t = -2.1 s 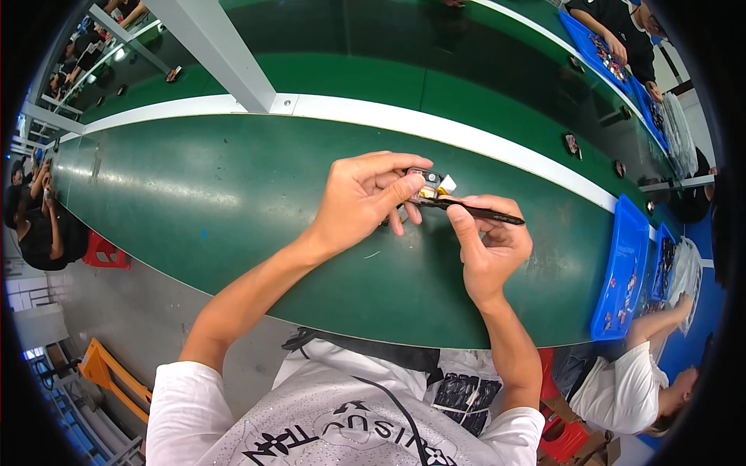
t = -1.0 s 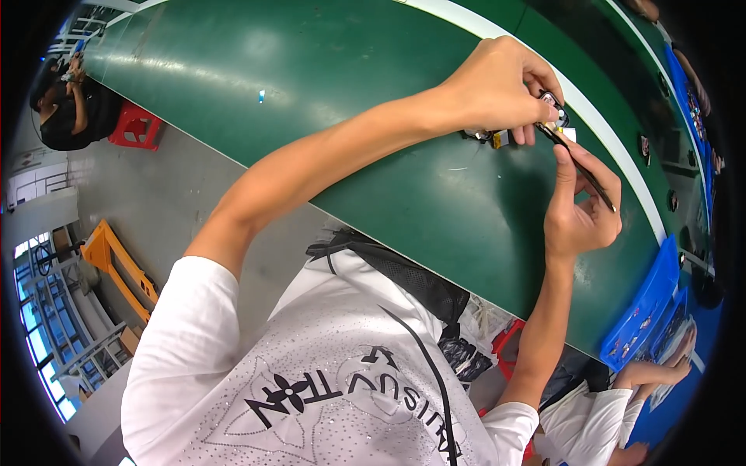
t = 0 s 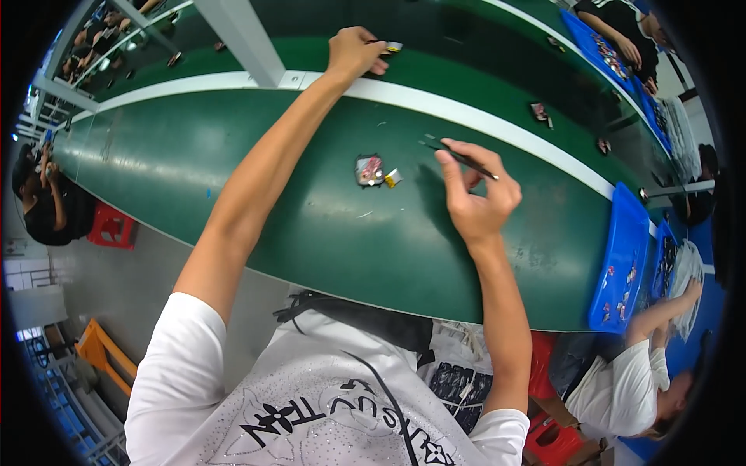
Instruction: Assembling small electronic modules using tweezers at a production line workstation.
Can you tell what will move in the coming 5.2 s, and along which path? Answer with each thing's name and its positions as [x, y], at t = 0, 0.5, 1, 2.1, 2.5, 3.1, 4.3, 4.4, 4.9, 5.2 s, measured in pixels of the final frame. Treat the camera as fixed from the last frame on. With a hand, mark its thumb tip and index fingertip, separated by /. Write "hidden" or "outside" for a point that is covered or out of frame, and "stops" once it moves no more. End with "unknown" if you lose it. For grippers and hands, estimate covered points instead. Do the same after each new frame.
black tweezers: [464, 160] [450, 160] [445, 166] [461, 159] [463, 160] [468, 160] [480, 164] [478, 167] [472, 174] [472, 179]
small black electronic module with battery: [386, 49] [335, 43] stops
small black electronic module with battery: [540, 113] [540, 113] [529, 102] [401, 129] [408, 135] [417, 139] [427, 130] [425, 128] [420, 123] [419, 125]
left hand: [385, 43]/[378, 44] [502, 71]/[496, 68] [525, 99]/[511, 90] [408, 133]/[405, 131] [410, 139]/[407, 136] [416, 136]/[424, 140] [418, 140]/[434, 132] [412, 135]/[430, 129] stops
right hand: [445, 152]/[457, 147] [434, 156]/[446, 151] [428, 160]/[439, 155] [444, 159]/[457, 153] [445, 159]/[456, 153] [453, 160]/[464, 154] [467, 160]/[479, 155] [461, 163]/[475, 157] [451, 167]/[466, 162] [449, 169]/[465, 165]

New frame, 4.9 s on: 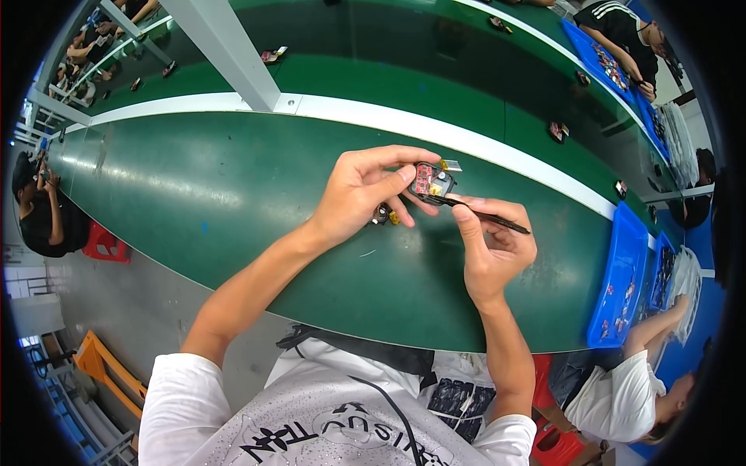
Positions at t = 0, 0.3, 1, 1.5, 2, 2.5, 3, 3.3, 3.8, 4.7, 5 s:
black tweezers: [478, 214] [478, 221] [477, 222] [476, 219] [472, 212] [469, 217] [444, 225] [439, 228] [463, 196] [453, 199] [467, 193]
small black electronic module with battery: [432, 183] [432, 183] [431, 184] [430, 185] [425, 183] [423, 185] [418, 187] [416, 192] [373, 72] [323, 57] [323, 57]
small black electronic module with battery: [557, 130] [557, 130] [557, 130] [557, 130] [557, 130] [557, 130] [557, 130] [557, 130] [557, 130] [539, 116] [483, 196]
left hand: [415, 168]/[436, 159] [417, 171]/[437, 161] [415, 169]/[437, 159] [418, 172]/[438, 163] [421, 175]/[434, 164] [421, 176]/[433, 164] [420, 190]/[425, 171] [416, 188]/[418, 178] [372, 68]/[368, 67] [471, 81]/[456, 82] [410, 134]/[406, 140]
right hand: [457, 206]/[473, 201] [455, 210]/[472, 207] [449, 211]/[465, 209] [454, 210]/[470, 205] [457, 208]/[471, 201] [451, 211]/[467, 205] [430, 218]/[441, 219] [427, 219]/[434, 220] [443, 192]/[459, 184] [434, 196]/[447, 190] [453, 194]/[464, 185]

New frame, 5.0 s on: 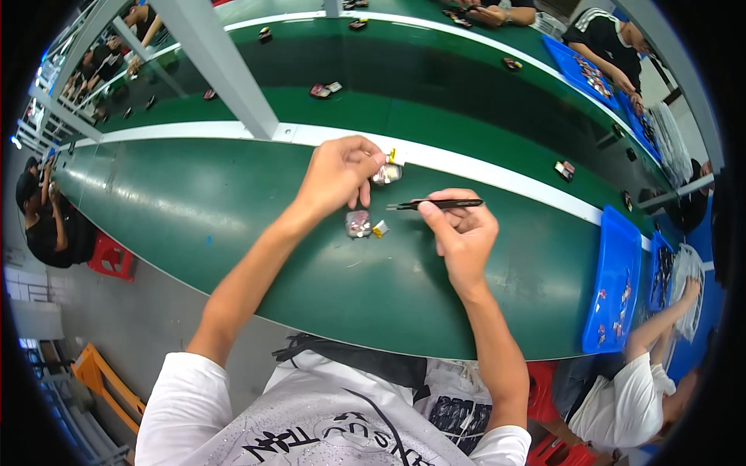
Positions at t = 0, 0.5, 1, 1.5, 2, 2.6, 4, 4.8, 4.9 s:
black tweezers: [437, 204] [440, 208] [435, 212] [432, 209] [432, 209] [429, 209] [432, 228] [432, 219] [432, 219]
small black electronic module with battery: [386, 171] [365, 193] [370, 196] [376, 198] stops
left hand: [384, 155]/[382, 161] [382, 187]/[384, 186] [382, 191]/[383, 188] [385, 196]/[388, 189] [386, 198]/[388, 191] [385, 198]/[387, 194] [382, 190]/[397, 196] [383, 198]/[394, 192] [382, 196]/[393, 190]
right hand: [425, 206]/[434, 197] [424, 210]/[437, 200] [418, 213]/[430, 204] [421, 209]/[430, 201] [422, 209]/[426, 204] [418, 210]/[423, 205] [412, 224]/[424, 222] [418, 219]/[430, 212] [418, 219]/[430, 212]

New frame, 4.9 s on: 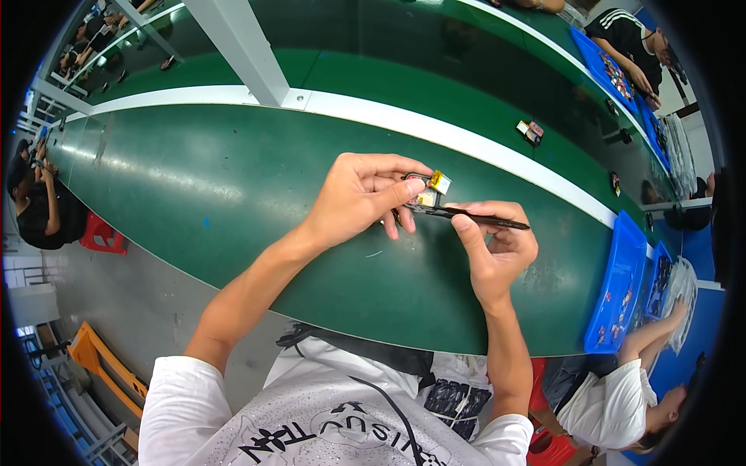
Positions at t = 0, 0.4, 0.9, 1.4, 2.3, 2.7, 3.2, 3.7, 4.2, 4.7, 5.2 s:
black tweezers: [471, 216] [466, 224] [465, 224] [462, 229] [476, 202] [474, 203] [472, 204] [499, 199] [490, 210] [497, 214] [503, 211]
small black electronic module with battery: [423, 195] [423, 195] [422, 197] [420, 199] [388, 54] [375, 56] stops
small black electronic module with battery: [532, 132] [532, 132] [532, 132] [532, 132] [532, 132] [553, 140] [538, 143] [504, 220] [488, 232] [495, 231] [515, 237]
left hand: [419, 186]/[428, 178] [421, 187]/[429, 178] [421, 189]/[426, 182] [420, 198]/[423, 185] [379, 24]/[353, 23] [499, 102]/[500, 97] [478, 101]/[471, 100] [438, 147]/[437, 148] [450, 182]/[443, 187] [452, 182]/[444, 183] [465, 190]/[457, 188]
right hand: [455, 214]/[469, 208] [447, 218]/[462, 214] [444, 217]/[456, 216] [439, 221]/[450, 217] [458, 197]/[471, 190] [458, 201]/[472, 196] [456, 203]/[470, 198] [487, 199]/[496, 188] [477, 211]/[486, 202] [482, 212]/[493, 207] [492, 209]/[499, 203]

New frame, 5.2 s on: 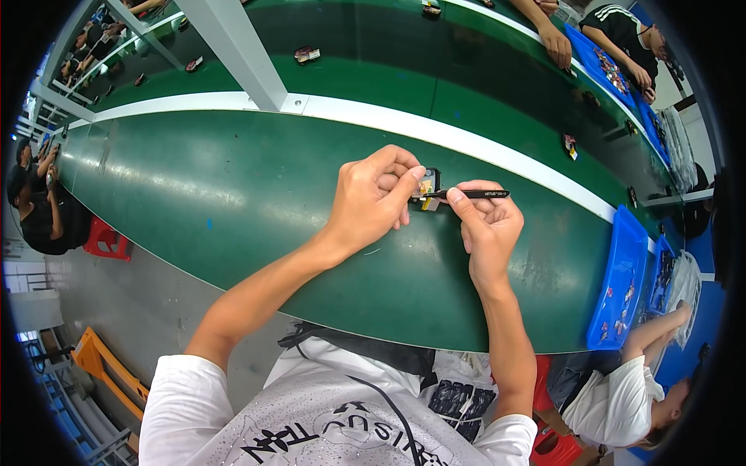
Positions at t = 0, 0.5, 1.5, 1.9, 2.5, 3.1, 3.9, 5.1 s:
black tweezers: [466, 193] [468, 194] [466, 209] [467, 208] [465, 212] [459, 211] [457, 215] [446, 196]
small black electronic module with battery: [427, 186] [423, 188] [427, 191] [425, 193] [424, 196] [423, 192] [420, 189] [320, 61]
small black electronic module with battery: [569, 144] [569, 144] [569, 144] [569, 144] [569, 144] [569, 144] [569, 144] [487, 104]
left hand: [421, 173]/[416, 173] [418, 171]/[418, 173] [417, 168]/[427, 175] [414, 168]/[425, 175] [415, 173]/[424, 178] [416, 171]/[421, 174] [418, 180]/[420, 174] [500, 99]/[485, 96]
right hand: [454, 192]/[462, 187] [453, 193]/[458, 188] [446, 203]/[458, 202] [445, 203]/[456, 201] [442, 207]/[454, 203] [441, 205]/[453, 202] [433, 206]/[442, 204] [431, 193]/[443, 188]

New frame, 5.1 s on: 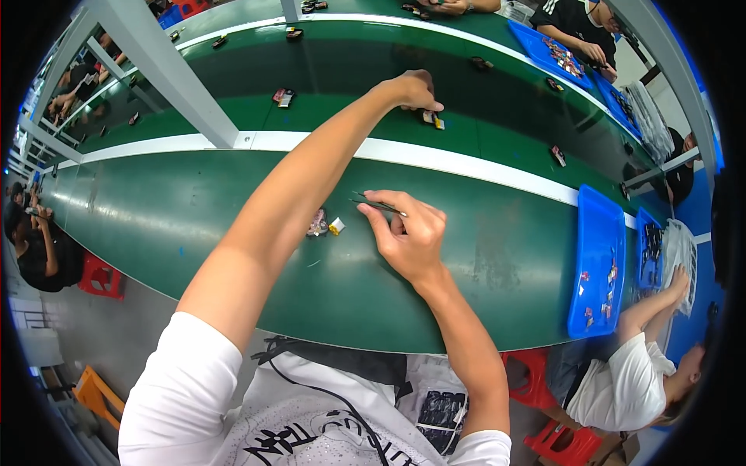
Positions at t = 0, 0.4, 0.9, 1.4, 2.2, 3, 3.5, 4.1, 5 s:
black tweezers: [380, 206] [384, 203] [383, 204] [381, 203] [382, 198] [380, 200] [374, 213] [373, 212] [361, 221]
small black electronic module with battery: [431, 115] [373, 147] [335, 200] [333, 196] [332, 194] [330, 206] [327, 197] [325, 195] [321, 199]
left hand: [441, 108]/[427, 107] [380, 129]/[376, 132] [338, 185]/[336, 190] [334, 185]/[333, 185] [334, 190]/[342, 180] [332, 187]/[345, 196] [328, 186]/[340, 184] [324, 184]/[336, 180] [329, 194]/[336, 189]
right hand: [367, 205]/[376, 199] [368, 205]/[376, 198] [370, 206]/[381, 196] [370, 204]/[381, 196] [370, 196]/[378, 194] [364, 203]/[375, 193] [357, 210]/[366, 206] [356, 210]/[365, 206] [341, 216]/[347, 211]

